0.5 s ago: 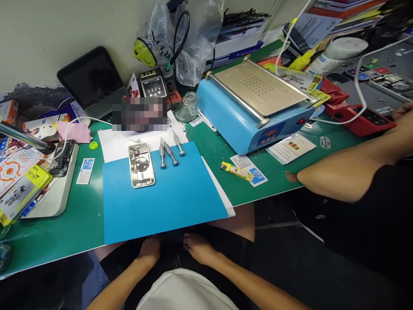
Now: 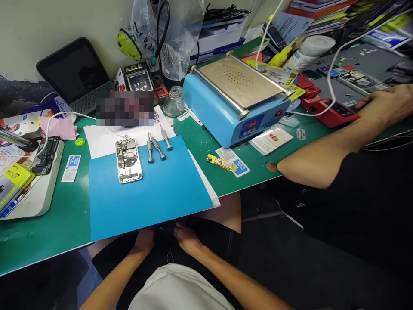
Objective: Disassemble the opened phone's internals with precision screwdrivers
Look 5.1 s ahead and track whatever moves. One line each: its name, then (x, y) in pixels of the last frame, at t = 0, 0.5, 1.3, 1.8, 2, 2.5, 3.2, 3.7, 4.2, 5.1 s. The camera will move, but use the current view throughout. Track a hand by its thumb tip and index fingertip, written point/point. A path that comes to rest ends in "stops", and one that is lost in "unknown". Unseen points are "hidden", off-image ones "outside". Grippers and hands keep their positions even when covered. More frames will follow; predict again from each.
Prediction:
right hand: (169, 239)/(169, 231) (218, 163)/(218, 150) (209, 157)/(213, 147) (206, 157)/(210, 146) (210, 152)/(210, 145) (206, 149)/(203, 149) (151, 192)/(147, 191) (144, 204)/(131, 206) (149, 224)/(138, 224) (148, 230)/(137, 230)

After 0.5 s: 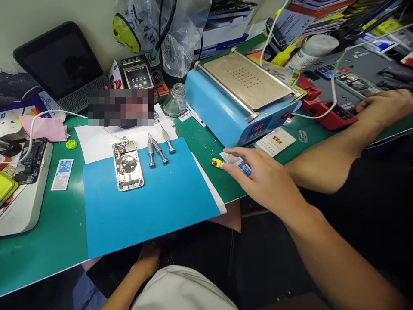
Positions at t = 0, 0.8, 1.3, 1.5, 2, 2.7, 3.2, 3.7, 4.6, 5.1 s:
left hand: (166, 257)/(165, 247) (165, 254)/(163, 246) (164, 254)/(161, 245) (163, 253)/(160, 245) (163, 253)/(161, 245) (119, 216)/(134, 206) (111, 190)/(131, 168) (96, 199)/(127, 171) (97, 211)/(129, 193) (134, 236)/(159, 231)
right hand: (227, 169)/(225, 154) (216, 161)/(218, 150) (212, 161)/(215, 149) (217, 155)/(216, 148) (211, 152)/(207, 152) (158, 205)/(154, 204) (151, 220)/(137, 226) (158, 244)/(145, 245) (156, 249)/(143, 249) (164, 291)/(156, 287)

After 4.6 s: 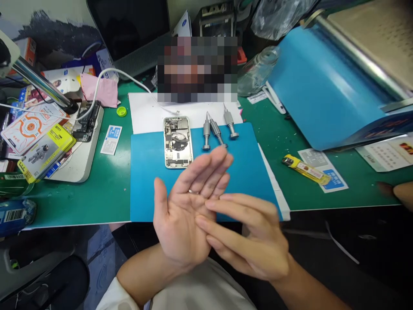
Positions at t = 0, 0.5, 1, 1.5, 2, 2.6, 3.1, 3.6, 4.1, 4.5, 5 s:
dark gray precision screwdriver: (216, 130) (216, 130) (216, 130) (216, 130) (216, 130) (216, 130) (216, 130) (216, 130) (226, 134) (254, 140) (255, 134)
left hand: (155, 175)/(208, 162) (176, 210)/(207, 212) (181, 224)/(205, 233) (206, 265)/(210, 252) (169, 253)/(180, 256) (175, 188)/(167, 161) (177, 191)/(169, 163) (189, 190)/(179, 164) (188, 187)/(180, 163) (187, 187)/(179, 164) (185, 185)/(178, 162)
right hand: (213, 229)/(198, 225) (203, 268)/(192, 261) (187, 266)/(184, 270) (238, 264)/(217, 261) (256, 264)/(245, 262) (287, 228)/(268, 237) (232, 148)/(222, 138) (218, 148)/(212, 144) (230, 145)/(226, 141) (270, 141)/(264, 127) (277, 130)/(253, 120)

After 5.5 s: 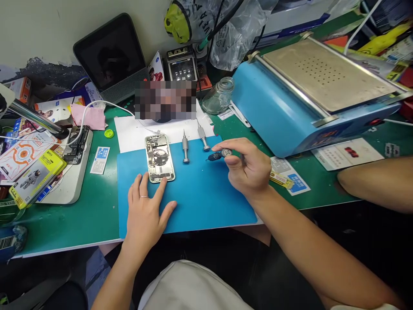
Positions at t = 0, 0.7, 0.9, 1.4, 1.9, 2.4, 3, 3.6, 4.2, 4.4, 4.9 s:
dark gray precision screwdriver: (218, 156) (212, 162) (217, 156) (224, 150) (210, 151) (212, 138) (206, 133) stops
light silver precision screwdriver: (202, 134) (202, 134) (202, 134) (202, 134) (202, 134) (202, 134) (196, 134) (200, 148) (217, 205) (213, 213) (201, 208)
right hand: (225, 160)/(216, 147) (218, 169)/(206, 158) (225, 161)/(214, 146) (223, 150)/(221, 139) (213, 154)/(208, 146) (207, 152)/(199, 147) (198, 151)/(194, 148) (206, 154)/(203, 150) (220, 216)/(212, 207) (213, 225)/(210, 205) (215, 210)/(203, 177)

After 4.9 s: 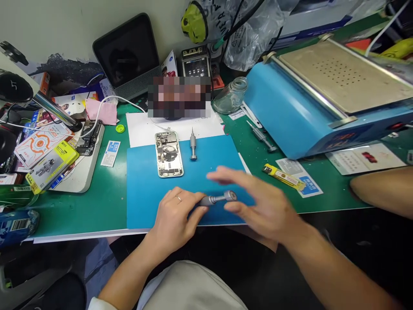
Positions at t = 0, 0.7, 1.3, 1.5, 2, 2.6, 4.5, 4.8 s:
dark gray precision screwdriver: (260, 136) (243, 150) (207, 141) (200, 144) (197, 133) stops
light silver precision screwdriver: (211, 200) (191, 210) (192, 211) (193, 211) (195, 211) (195, 193) (214, 144) (203, 147)
gray precision screwdriver: (193, 144) (193, 144) (193, 144) (193, 144) (192, 135) stops
left hand: (206, 206)/(207, 200) (191, 214)/(197, 208) (191, 214)/(196, 210) (192, 216)/(197, 210) (192, 216)/(197, 210) (198, 211)/(198, 205) unknown
right hand: (226, 202)/(216, 169) (242, 146)/(242, 146) (203, 136)/(203, 135) (189, 139)/(196, 137) (190, 135)/(194, 131) (220, 232)/(225, 176) (193, 150)/(195, 123) (192, 147)/(194, 118)

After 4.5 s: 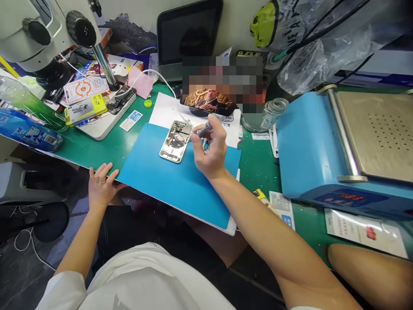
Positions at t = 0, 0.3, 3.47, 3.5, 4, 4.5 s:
light silver precision screwdriver: (204, 130) (202, 131) (197, 137) (197, 137) (193, 137) (189, 137)
right hand: (193, 138)/(205, 114) (195, 135)/(208, 110) (190, 139)/(195, 131) (190, 139)/(195, 131) unknown

